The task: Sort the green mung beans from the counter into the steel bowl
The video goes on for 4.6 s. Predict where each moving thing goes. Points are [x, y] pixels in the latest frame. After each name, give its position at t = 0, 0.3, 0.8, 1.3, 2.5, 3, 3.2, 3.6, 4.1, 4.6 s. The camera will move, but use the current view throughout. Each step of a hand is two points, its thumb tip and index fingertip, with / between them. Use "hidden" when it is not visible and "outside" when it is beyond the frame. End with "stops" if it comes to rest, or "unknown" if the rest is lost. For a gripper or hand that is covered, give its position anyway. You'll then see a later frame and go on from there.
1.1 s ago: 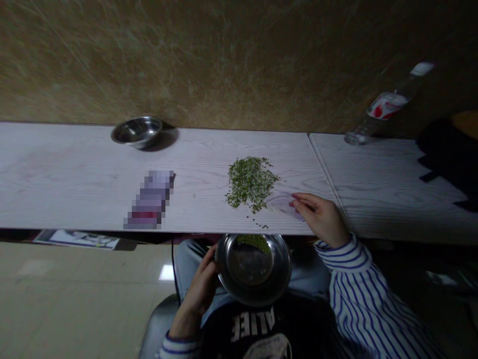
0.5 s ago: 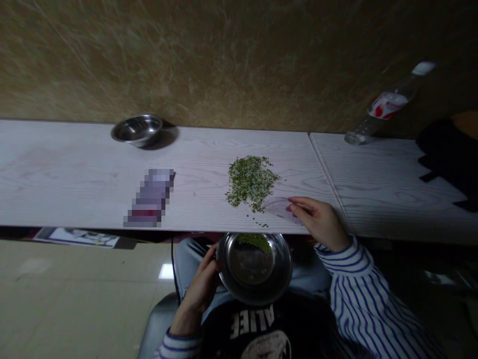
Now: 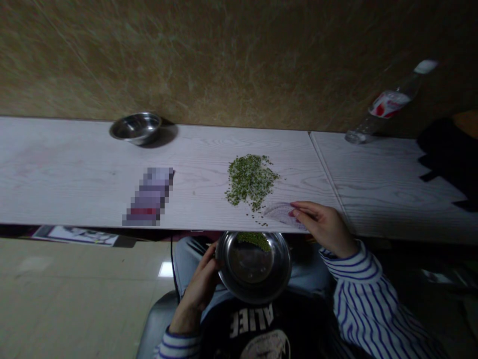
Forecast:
clear plastic protractor: [282, 213] [278, 214] [284, 209] [277, 211] [270, 209] [273, 209] [269, 211] [276, 210] [273, 211] [269, 212]
right hand: [292, 211]/[288, 206] [287, 213]/[281, 208] [291, 208]/[289, 203] [285, 211]/[281, 206] [279, 207]/[273, 201] [280, 207]/[274, 202] [278, 209]/[271, 203] [284, 207]/[277, 202] [282, 207]/[276, 202] [276, 208]/[271, 202]

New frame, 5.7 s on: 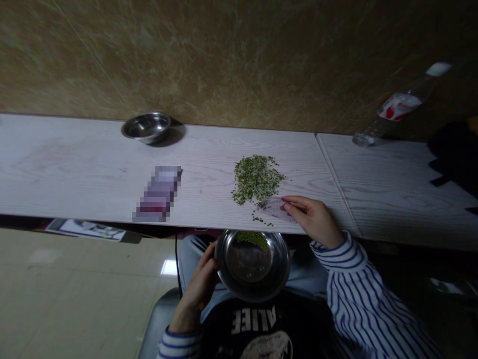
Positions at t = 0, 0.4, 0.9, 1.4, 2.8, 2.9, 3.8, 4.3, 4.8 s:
clear plastic protractor: [276, 207] [269, 208] [275, 209] [257, 220] [287, 213] [281, 212] [261, 168] [257, 176] [260, 187]
right hand: [282, 205]/[278, 200] [277, 206]/[270, 200] [284, 208]/[276, 203] [267, 218]/[259, 213] [297, 212]/[291, 207] [291, 211]/[284, 207] [271, 167]/[264, 163] [265, 175]/[258, 173] [267, 184]/[260, 182]

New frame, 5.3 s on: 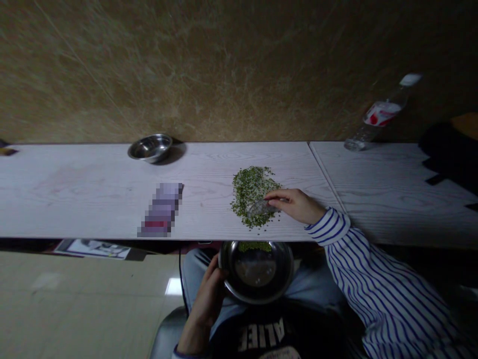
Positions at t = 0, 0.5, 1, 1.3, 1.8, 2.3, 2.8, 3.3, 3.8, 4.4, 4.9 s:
clear plastic protractor: [261, 206] [282, 207] [294, 208] [292, 215] [289, 217] [287, 216] [282, 219] [291, 214] [292, 213] [289, 214] [291, 221]
right hand: [269, 202]/[260, 200] [287, 206]/[278, 203] [305, 206]/[298, 201] [304, 214]/[298, 210] [301, 215]/[293, 210] [298, 214]/[291, 210] [292, 217]/[285, 212] [301, 213]/[294, 208] [304, 212]/[297, 206] [299, 212]/[292, 209] [304, 219]/[296, 214]

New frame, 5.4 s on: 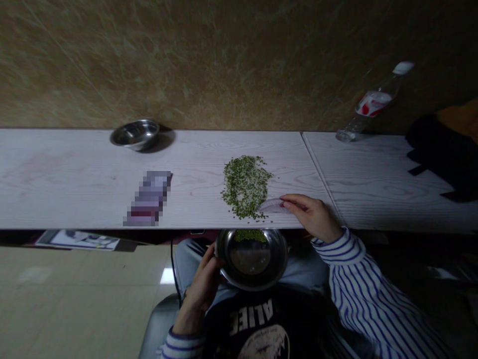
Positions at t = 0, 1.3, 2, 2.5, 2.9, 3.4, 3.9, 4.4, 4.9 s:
right hand: [284, 204]/[277, 200] [283, 206]/[276, 202] [285, 204]/[278, 200] [281, 206]/[274, 202] [280, 206]/[273, 203] [281, 209]/[274, 205] [287, 208]/[280, 204] [290, 210]/[285, 203] [292, 210]/[289, 204]

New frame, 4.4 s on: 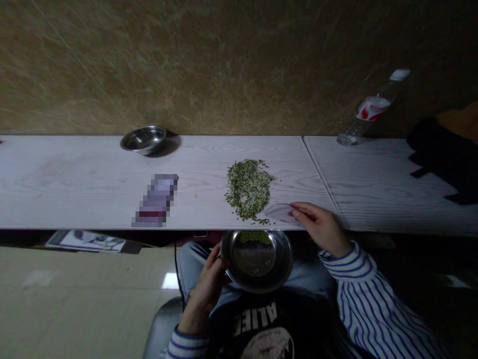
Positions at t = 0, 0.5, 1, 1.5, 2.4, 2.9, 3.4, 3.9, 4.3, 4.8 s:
steel bowl with mung beans: [256, 260] [252, 260] [253, 261] [252, 260] [251, 260] [251, 260] [251, 261] [251, 261] [250, 261] [247, 259]
clear plastic protractor: [282, 212] [285, 212] [286, 214] [281, 218] [271, 221] [264, 225] [271, 220] [275, 219] [276, 219] [275, 214]
right hand: [292, 212]/[287, 206] [294, 212]/[291, 207] [295, 213]/[293, 207] [291, 218]/[287, 211] [282, 222]/[277, 215] [276, 226]/[271, 220] [283, 222]/[278, 215] [287, 220]/[282, 214] stops

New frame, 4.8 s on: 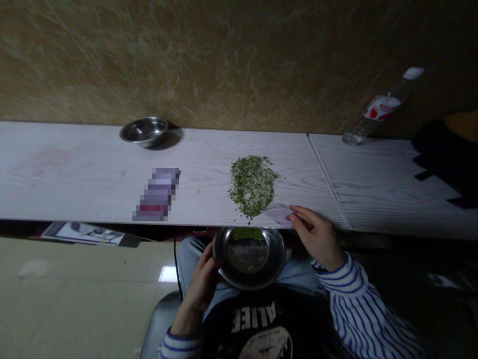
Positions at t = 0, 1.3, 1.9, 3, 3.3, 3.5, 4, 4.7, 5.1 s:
steel bowl with mung beans: [249, 258] [247, 261] [245, 261] [243, 261] [243, 261] [243, 261] [242, 261] [243, 265] [247, 263]
clear plastic protractor: [279, 214] [268, 219] [267, 218] [255, 213] [251, 216] [250, 218] [249, 214] [257, 219] [291, 215]
left hand: [223, 261]/[222, 242] [220, 262]/[220, 242] [217, 264]/[216, 243] [215, 266]/[215, 244] [214, 265]/[213, 242] [214, 264]/[215, 243] [213, 267]/[212, 243] [214, 271]/[214, 249] [220, 267]/[219, 246]
right hand: [291, 219]/[287, 211] [281, 219]/[274, 212] [279, 216]/[272, 210] [268, 211]/[259, 207] [265, 213]/[257, 209] [264, 215]/[254, 211] [263, 213]/[254, 207] [270, 218]/[262, 212] [302, 217]/[298, 208]

